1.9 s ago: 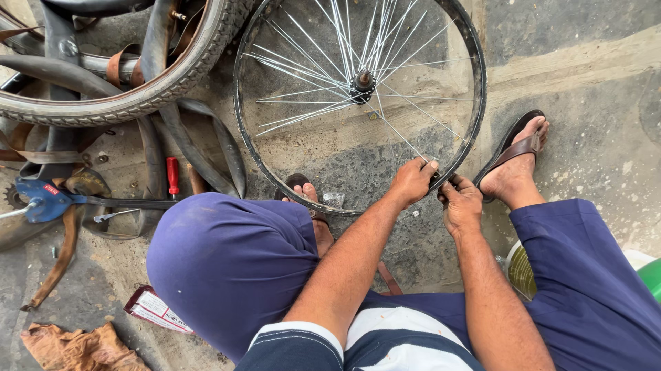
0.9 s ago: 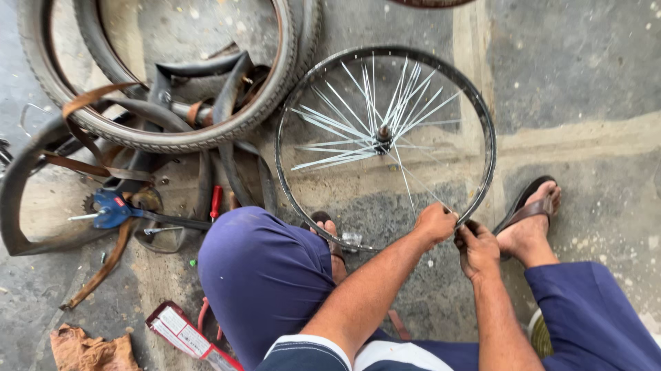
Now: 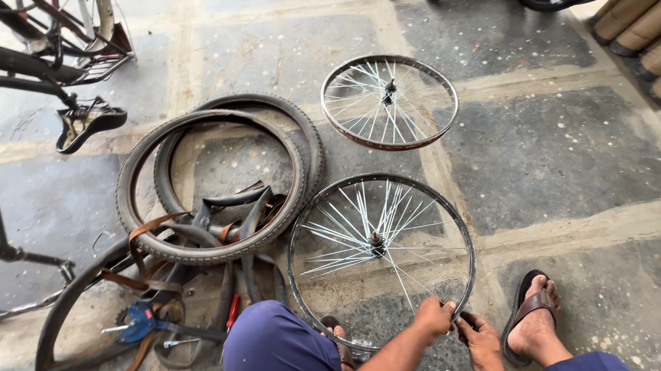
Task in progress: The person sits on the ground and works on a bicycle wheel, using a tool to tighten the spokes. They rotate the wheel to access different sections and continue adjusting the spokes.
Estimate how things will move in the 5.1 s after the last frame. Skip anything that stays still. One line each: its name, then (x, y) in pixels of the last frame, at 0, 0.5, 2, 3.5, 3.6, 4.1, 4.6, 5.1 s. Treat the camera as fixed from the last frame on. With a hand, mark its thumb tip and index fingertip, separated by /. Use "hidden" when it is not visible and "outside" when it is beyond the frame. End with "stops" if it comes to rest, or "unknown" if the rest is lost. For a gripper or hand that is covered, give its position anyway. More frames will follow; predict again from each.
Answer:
black bicycle wheel with loose spokes: (380, 258) (374, 253) (383, 245) (392, 238) (391, 239) (391, 242) (392, 249) (395, 251)
left hand: (454, 302)/(451, 312) (448, 299)/(441, 310) (422, 293)/(409, 276) (464, 299)/(459, 305) (464, 299)/(459, 307) (465, 305)/(462, 309) (465, 310)/(457, 322) (468, 313)/(466, 326)
right hand: (454, 310)/(453, 305) (463, 317)/(458, 309) (465, 313)/(462, 310) (475, 320)/(478, 314) (476, 320)/(479, 315) (474, 318)/(474, 314) (469, 325)/(469, 321) (471, 328)/(469, 325)

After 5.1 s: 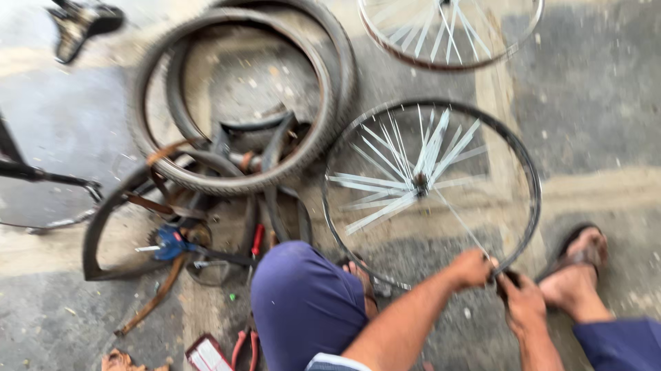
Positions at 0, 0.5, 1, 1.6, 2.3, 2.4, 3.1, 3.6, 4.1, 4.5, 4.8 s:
left hand: (500, 264)/(494, 275) (503, 261)/(505, 269) (496, 264)/(481, 272) (488, 276)/(492, 265) (495, 267)/(492, 262) (492, 265)/(488, 263) (431, 209)/(424, 213) (404, 174)/(401, 175) (401, 177)/(395, 172) (430, 231)/(422, 225) (436, 220)/(437, 177)
right hand: (500, 278)/(497, 273) (511, 270)/(501, 265) (516, 267)/(504, 264) (509, 265)/(498, 267) (513, 261)/(501, 263) (509, 260)/(497, 265) (481, 258)/(477, 266) (491, 253)/(479, 262) (509, 255)/(487, 259) (502, 256)/(480, 264) (501, 262)/(474, 269)

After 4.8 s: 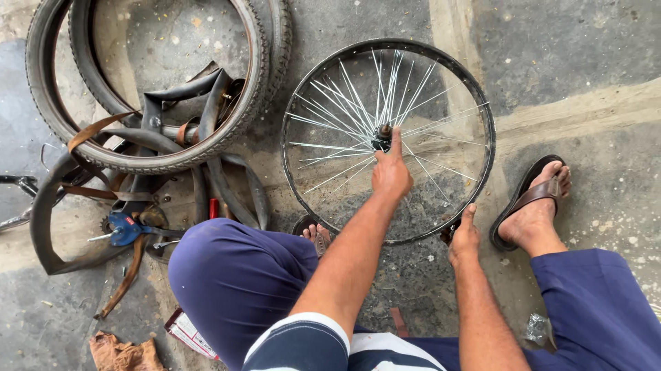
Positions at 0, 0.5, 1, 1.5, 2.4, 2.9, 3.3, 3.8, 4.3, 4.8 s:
left hand: (397, 174)/(394, 129) (385, 177)/(398, 156) (404, 215)/(401, 181) (439, 217)/(438, 222) (450, 203)/(446, 211) (453, 205)/(449, 213) (452, 204)/(449, 212) (454, 206)/(450, 215) (457, 211)/(453, 214) (452, 211)/(446, 219)
right hand: (474, 207)/(449, 217) (487, 208)/(452, 216) (490, 205)/(465, 213) (491, 208)/(470, 209) (479, 215)/(475, 218) (470, 224)/(474, 217) (464, 222)/(465, 215) (466, 224)/(469, 220) (465, 225)/(467, 220) (473, 229)/(473, 219)

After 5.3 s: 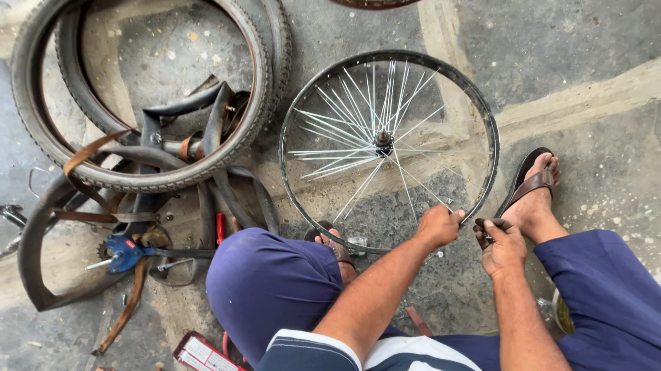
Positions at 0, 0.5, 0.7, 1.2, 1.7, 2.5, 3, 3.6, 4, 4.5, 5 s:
black bicycle wheel with loose spokes: (388, 149) (387, 150) (386, 151) (386, 146) (395, 142) (391, 137) (388, 137) (388, 138) (387, 138) stops
handful of small metal spoke nipples: (487, 237) hidden hidden hidden hidden hidden hidden hidden hidden hidden (459, 228)
left hand: (461, 215)/(452, 224) (459, 215)/(448, 222) (461, 215)/(451, 221) (462, 211)/(451, 218) (425, 221)/(420, 220) (459, 205)/(448, 202) (457, 203)/(447, 204) (455, 203)/(445, 203) (453, 204)/(444, 205) (455, 207)/(443, 194) (447, 206)/(428, 202)
right hand: (488, 226)/(493, 223) (474, 225)/(470, 220) (472, 225)/(468, 220) (470, 222)/(467, 218) (476, 217)/(476, 211) (469, 223)/(470, 217) (465, 220)/(466, 215) (461, 222)/(461, 219) (462, 221)/(465, 217) (459, 220)/(457, 217) (472, 212)/(462, 216)

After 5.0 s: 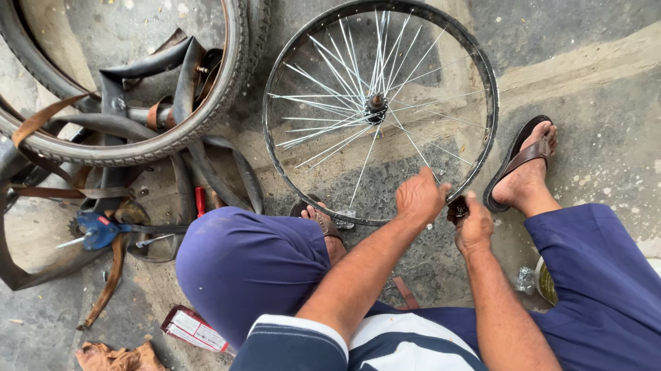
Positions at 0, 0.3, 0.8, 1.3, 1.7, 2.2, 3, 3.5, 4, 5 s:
black bicycle wheel with loose spokes: (379, 111) (382, 115) (381, 124) (382, 119) (380, 119) (377, 115) (381, 98) (377, 106) (378, 107) (365, 112)
left hand: (447, 189)/(427, 184) (443, 199)/(445, 192) (450, 200)/(443, 197) (450, 195)/(444, 193) (448, 195)/(445, 190) (439, 160)/(426, 171) (377, 144)/(363, 133) (378, 127)/(374, 120) (361, 128)/(357, 136) (343, 103)/(344, 102)
right hand: (474, 194)/(462, 198) (478, 190)/(459, 199) (474, 193)/(455, 204) (474, 190)/(455, 200) (475, 189)/(455, 199) (474, 181)/(458, 189) (470, 170)/(455, 186) (461, 171)/(453, 182) (458, 168)/(454, 184) (457, 166)/(447, 173)

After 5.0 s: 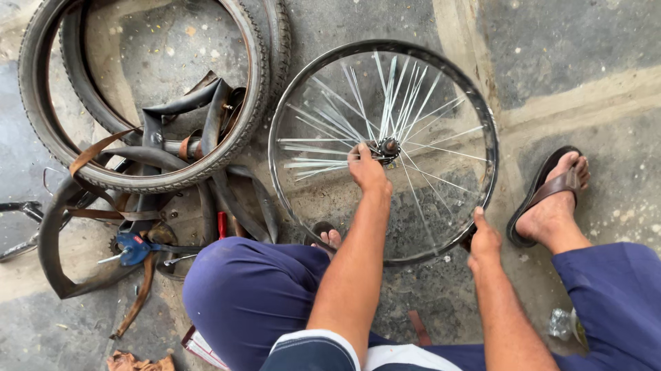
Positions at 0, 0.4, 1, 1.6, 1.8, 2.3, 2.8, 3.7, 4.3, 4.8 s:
black bicycle wheel with loose spokes: (384, 151) (388, 158) (391, 167) (394, 167) (379, 163) stops
handful of small metal spoke nipples: hidden hidden hidden hidden (490, 247) (495, 252) hidden hidden (475, 248) (476, 247)
left hand: (361, 143)/(363, 143) (348, 158)/(355, 157) (397, 206)/(398, 213) (449, 241)/(442, 240) (446, 233)/(439, 231) (459, 225)/(451, 230) (460, 226)/(454, 230) (457, 226)/(453, 231) (453, 223)/(445, 222) (453, 224)/(444, 222)
right hand: (480, 207)/(470, 213) (482, 204)/(475, 213) (478, 213)/(476, 221) (477, 222)/(476, 227) (490, 234)/(486, 228) (498, 239)/(502, 238) (479, 249)/(481, 242) (467, 245)/(469, 239) stops

